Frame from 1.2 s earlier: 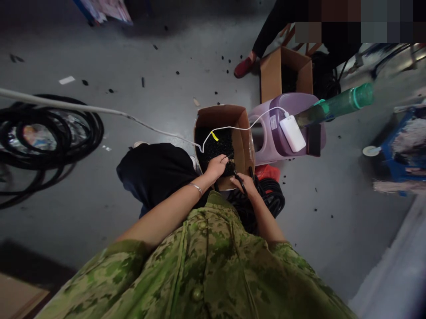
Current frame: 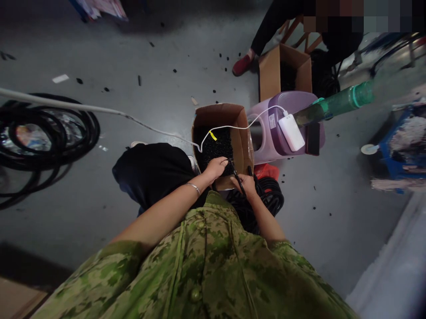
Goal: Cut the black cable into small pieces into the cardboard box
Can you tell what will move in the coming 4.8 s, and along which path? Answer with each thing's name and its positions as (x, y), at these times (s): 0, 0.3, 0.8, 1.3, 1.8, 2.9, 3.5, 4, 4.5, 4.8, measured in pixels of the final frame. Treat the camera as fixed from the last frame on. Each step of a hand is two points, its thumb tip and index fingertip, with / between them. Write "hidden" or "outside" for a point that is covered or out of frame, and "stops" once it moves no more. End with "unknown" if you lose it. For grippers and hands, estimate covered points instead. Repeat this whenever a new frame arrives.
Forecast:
black cable: (228, 160) (228, 161) (226, 163) (229, 166) (227, 169) (224, 170) (227, 166) (227, 162) (222, 168) (226, 160)
left hand: (230, 162)/(230, 164) (230, 162)/(229, 165) (227, 162)/(228, 166) (230, 162)/(230, 167) (232, 164)/(234, 170) (228, 160)/(230, 159) (230, 161)/(230, 157) (229, 159)/(230, 155) (224, 154)/(225, 158) (226, 157)/(228, 161)
right hand: (231, 177)/(239, 185) (230, 178)/(238, 186) (228, 180)/(237, 188) (232, 179)/(235, 184) (234, 181)/(237, 184) (229, 178)/(231, 184) (227, 179)/(229, 184) (226, 180)/(228, 183) (223, 178)/(224, 181) (232, 179)/(234, 182)

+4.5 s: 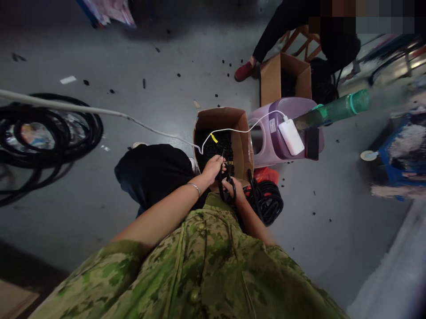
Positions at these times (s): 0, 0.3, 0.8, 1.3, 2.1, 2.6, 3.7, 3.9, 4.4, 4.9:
black scissors: (230, 181) (239, 181) stops
black cable: (222, 170) (227, 163) (229, 162) (229, 163) (230, 164) (229, 165) stops
left hand: (225, 157)/(225, 161) (227, 159)/(228, 163) (229, 162)/(231, 162) (228, 162)/(230, 161) (228, 163)/(231, 162) (228, 164)/(231, 164) (231, 163)/(232, 169) (231, 165)/(232, 169) (231, 167)/(233, 170) (228, 167)/(229, 172)
right hand: (223, 180)/(224, 183) (232, 181)/(234, 185) (232, 181)/(234, 184) (231, 180)/(235, 184) (232, 180)/(236, 185) (232, 181)/(238, 189) (231, 181)/(234, 189) (231, 180)/(233, 187) (230, 180)/(233, 185) (230, 180)/(237, 189)

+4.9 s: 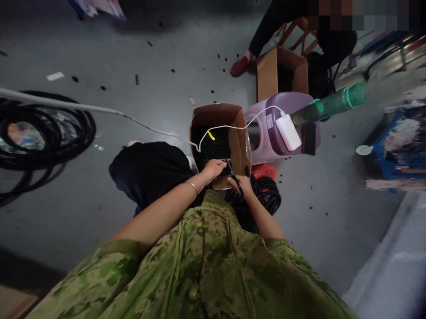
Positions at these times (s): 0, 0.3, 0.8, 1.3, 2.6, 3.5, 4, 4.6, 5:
black cable: (226, 164) (225, 165) (222, 166) (223, 173) (227, 161) stops
left hand: (226, 164)/(227, 169) (225, 165)/(225, 170) (222, 164)/(224, 167) (231, 162)/(235, 161) (225, 159)/(228, 164) (228, 163)/(230, 168) stops

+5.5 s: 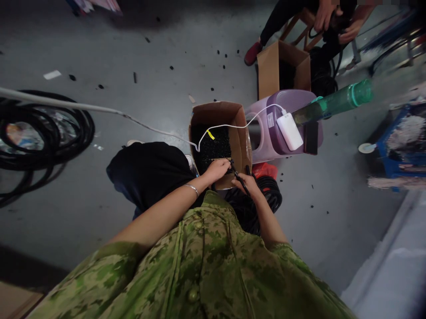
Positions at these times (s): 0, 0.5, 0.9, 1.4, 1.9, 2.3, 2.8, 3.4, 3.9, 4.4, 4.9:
black scissors: (238, 178) (237, 179) (236, 181) (235, 181) (235, 178) (235, 178) (234, 177) (232, 181) (230, 184) (230, 187) (233, 197)
black cable: (230, 163) (229, 163) (227, 164) (227, 162) (226, 162) (227, 161) (226, 161) (224, 164) (222, 165) (227, 168) (227, 182)
left hand: (229, 164)/(230, 170) (227, 164)/(229, 170) (228, 163)/(226, 167) (226, 163)/(226, 166) (228, 162)/(226, 165) (229, 163)/(227, 167) (228, 164)/(226, 167) (225, 166)/(224, 169) (222, 162)/(223, 165) (230, 159)/(228, 161) (226, 179)/(228, 180)
right hand: (232, 181)/(236, 183) (232, 181)/(240, 188) (230, 180)/(238, 187) (228, 180)/(234, 187) (228, 179)/(232, 185) (227, 178)/(230, 182) (228, 177)/(234, 185) (225, 181)/(233, 190) (224, 184)/(231, 193) (224, 188)/(222, 194) (223, 200)/(222, 202)

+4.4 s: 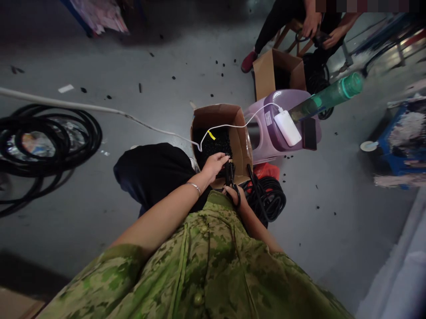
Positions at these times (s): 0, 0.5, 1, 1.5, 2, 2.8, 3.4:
black scissors: (232, 184) (235, 195) (236, 196) (239, 199) (253, 192) (299, 207) (288, 197)
black cable: (228, 165) (228, 178) (208, 198) (214, 195) (203, 191) (200, 191) (203, 199)
left hand: (230, 157)/(229, 159) (228, 174)/(229, 176) (212, 203)/(213, 198) (214, 197)/(214, 191) (199, 186)/(198, 187) (194, 184)/(192, 186) (199, 195)/(199, 196)
right hand: (226, 186)/(224, 192) (226, 198)/(225, 200) (228, 203)/(226, 200) (229, 204)/(229, 202) (246, 193)/(246, 194) (290, 203)/(291, 206) (280, 195)/(278, 195)

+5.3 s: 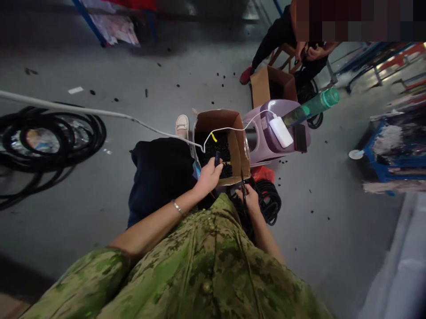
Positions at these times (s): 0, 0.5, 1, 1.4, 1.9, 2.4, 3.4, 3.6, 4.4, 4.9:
black cable: (218, 159) (227, 169) (227, 171) (227, 173) (228, 173) (227, 173) (224, 174) stops
left hand: (225, 165)/(222, 163) (226, 169)/(227, 172) (227, 172)/(227, 174) stops

